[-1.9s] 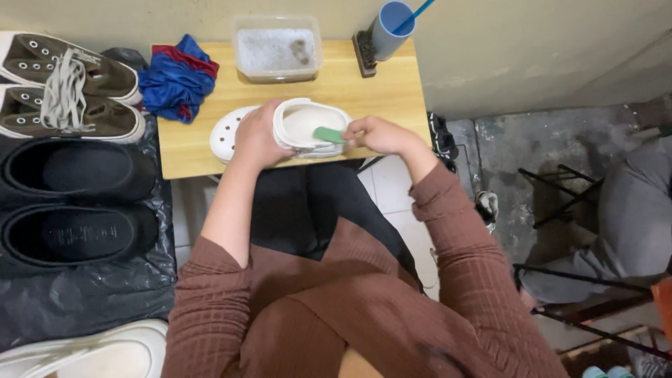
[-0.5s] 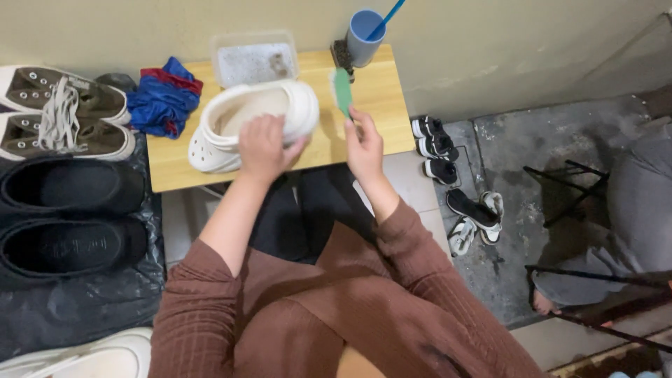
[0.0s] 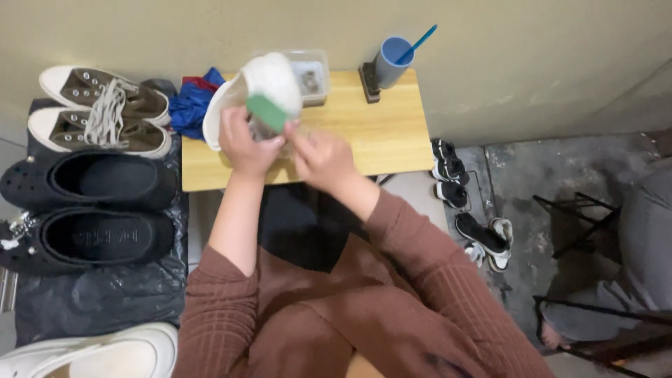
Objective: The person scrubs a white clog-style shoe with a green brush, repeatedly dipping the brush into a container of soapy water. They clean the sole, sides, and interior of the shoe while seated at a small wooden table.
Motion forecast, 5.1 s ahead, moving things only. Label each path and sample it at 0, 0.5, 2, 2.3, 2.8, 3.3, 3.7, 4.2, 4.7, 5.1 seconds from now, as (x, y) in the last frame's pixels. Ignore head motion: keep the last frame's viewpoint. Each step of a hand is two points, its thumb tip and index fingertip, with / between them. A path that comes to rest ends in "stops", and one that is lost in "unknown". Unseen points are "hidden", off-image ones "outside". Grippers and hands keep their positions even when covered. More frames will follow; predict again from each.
white clog shoe: (257, 100) (260, 106) (273, 112) (271, 114) (272, 119) (270, 111) (270, 107) (270, 106) (265, 104) (261, 113)
green scrub brush: (277, 120) (286, 105) (311, 95) (306, 121) (301, 114) (308, 119) (309, 123) (309, 132) stops
left hand: (289, 120)/(253, 110) (297, 132)/(259, 115) (298, 144)/(259, 130) (301, 154)/(216, 70) (301, 158)/(267, 79) (292, 145)/(254, 81) (294, 143)/(253, 77) (304, 132)/(242, 75) (282, 98)/(226, 74) (258, 101)/(218, 75)
right hand: (296, 149)/(285, 129) (301, 133)/(295, 118) (318, 116)/(315, 115) (313, 140)/(310, 140) (310, 132)/(315, 144) (314, 130)/(316, 136) (314, 137)/(317, 146) (315, 151)/(313, 153) (319, 146)/(317, 146) (317, 144)/(317, 147)

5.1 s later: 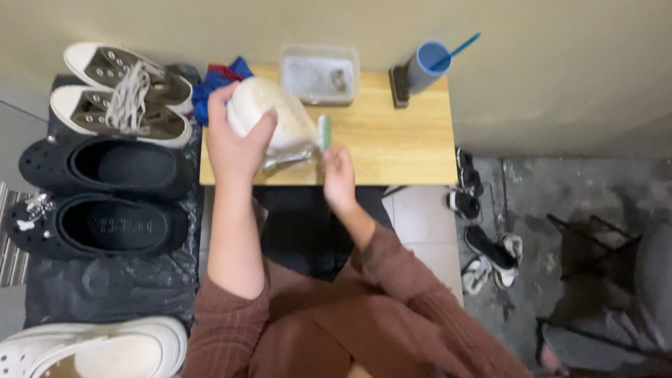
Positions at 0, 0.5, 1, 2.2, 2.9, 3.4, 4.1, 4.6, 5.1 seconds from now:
white clog shoe: (275, 121) (281, 144) (282, 148) (325, 154) (321, 134) (321, 132) (320, 144) (321, 138) (323, 143)
green scrub brush: (326, 142) (310, 143) (323, 137) (336, 167) (365, 142) (346, 145) (377, 148) (355, 158) (352, 165)
left hand: (273, 108)/(234, 79) (282, 161)/(222, 95) (264, 163)/(235, 116) (317, 197)/(292, 128) (316, 160)/(291, 109) (315, 158)/(290, 108) (307, 166)/(284, 123) (314, 157)/(289, 118) (318, 167)/(298, 123)
right hand: (330, 153)/(330, 156) (318, 165)/(318, 169) (327, 154)/(326, 157) (341, 191)/(338, 184) (369, 153)/(368, 155) (350, 163)/(346, 162) (377, 159)/(377, 160) (359, 173)/(358, 174) (352, 185)/(351, 185)

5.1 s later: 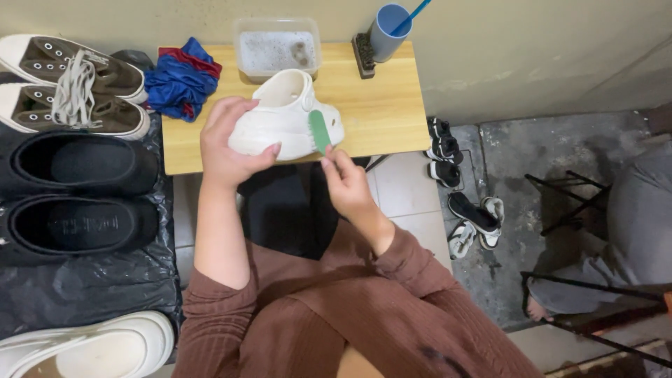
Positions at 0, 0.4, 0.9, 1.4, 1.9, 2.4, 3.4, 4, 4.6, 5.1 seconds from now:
white clog shoe: (285, 121) (284, 120) (298, 130) (271, 114) (262, 111) (263, 111) (265, 108) (268, 110) (274, 116) (273, 119)
green scrub brush: (322, 142) (331, 125) (346, 116) (310, 131) (306, 123) (309, 106) (285, 128) (320, 96) (283, 144) (323, 107)
left hand: (283, 147)/(255, 102) (278, 150)/(254, 103) (293, 168)/(278, 121) (251, 133)/(224, 98) (226, 114)/(210, 93) (234, 103)/(211, 96) (248, 103)/(210, 98) (248, 104)/(215, 104) (249, 107)/(224, 111) (248, 106)/(229, 101)
right hand: (325, 163)/(323, 163) (335, 140)/(334, 143) (349, 125)/(348, 126) (313, 152)/(312, 148) (311, 143)/(309, 129) (309, 127)/(308, 119) (287, 151)/(285, 141) (320, 112)/(319, 111) (287, 161)/(291, 168) (323, 123)/(324, 122)

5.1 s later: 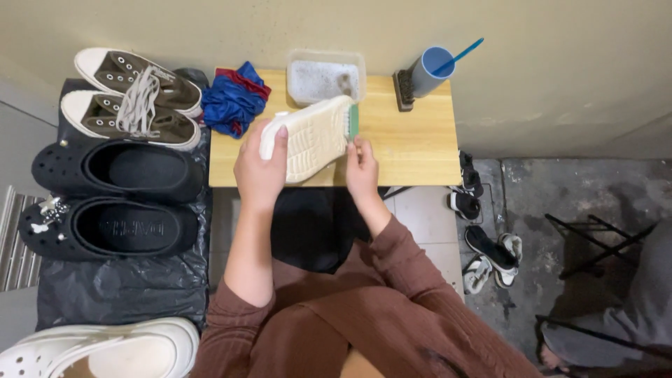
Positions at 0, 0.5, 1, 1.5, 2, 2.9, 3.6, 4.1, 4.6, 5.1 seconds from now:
white clog shoe: (308, 139) (309, 140) (308, 140) (314, 148) (324, 152) (332, 149) stops
green scrub brush: (353, 130) (324, 158) (332, 144) (372, 131) (388, 151) (361, 157) (370, 153) (372, 152) (391, 141) (396, 136)
left hand: (287, 125)/(268, 118) (289, 131)/(272, 120) (287, 132)/(270, 121) (303, 174)/(278, 127) (293, 195)/(289, 147) (305, 176)/(288, 134) (303, 182)/(280, 133) (303, 188)/(284, 136) (303, 189)/(287, 139) (302, 183)/(285, 137)
right hand: (352, 146)/(352, 145) (324, 176)/(330, 185) (331, 158)/(330, 159) (371, 143)/(370, 147) (386, 163)/(387, 161) (361, 176)/(361, 170) (365, 171)/(367, 165) (369, 171)/(372, 161) (387, 160)/(391, 152) (388, 155)/(394, 143)

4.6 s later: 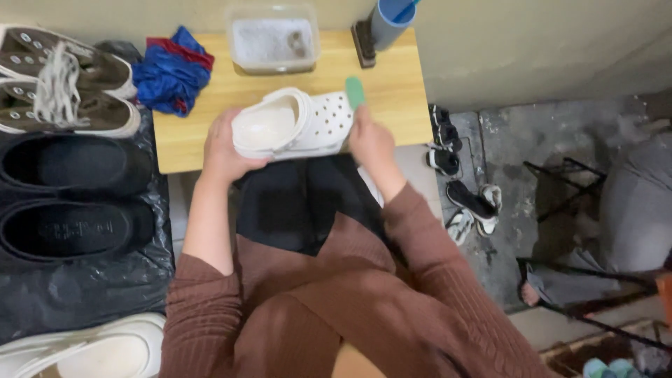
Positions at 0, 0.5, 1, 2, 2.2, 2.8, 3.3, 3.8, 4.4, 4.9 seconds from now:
white clog shoe: (294, 125) (293, 119) (296, 117) (299, 114) (298, 116) (297, 115) stops
green scrub brush: (357, 102) (362, 97) (332, 136) (337, 125) (340, 114) (338, 133) (358, 93) (341, 103) (317, 130) (322, 137)
right hand: (354, 123)/(358, 114) (355, 118)/(361, 104) (332, 159)/(334, 142) (337, 149)/(339, 134) (336, 141)/(341, 123) (339, 158)/(344, 139) (355, 115)/(361, 102) (336, 124)/(341, 112) (311, 147)/(320, 134) (322, 154)/(323, 151)

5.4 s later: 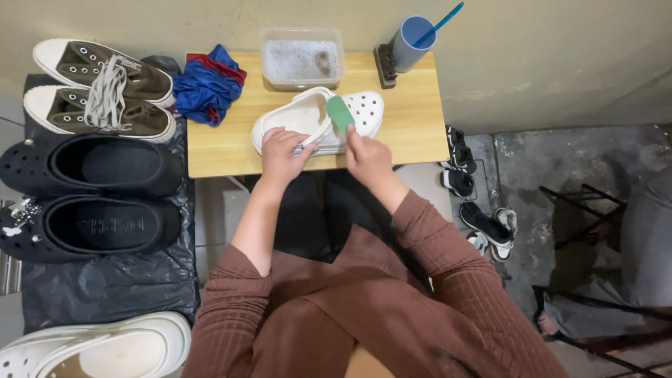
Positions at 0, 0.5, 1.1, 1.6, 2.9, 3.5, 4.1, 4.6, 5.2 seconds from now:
green scrub brush: (344, 122) (328, 152) (335, 131) (328, 152) (341, 135) (381, 130) (325, 61) (325, 62) (339, 50)
left hand: (315, 148)/(310, 139) (312, 149)/(309, 141) (312, 148)/(309, 140) (313, 147)/(309, 139) (316, 148)/(311, 140) (334, 118)/(328, 88) (288, 117)/(275, 106) (266, 111)/(271, 106) (291, 139)/(257, 77)
right hand: (349, 145)/(347, 130) (332, 174)/(331, 159) (339, 157)/(338, 139) (332, 175)/(330, 158) (337, 147)/(337, 149) (385, 140)/(387, 135) (327, 65)/(326, 63) (330, 70)/(330, 63) (348, 56)/(345, 56)

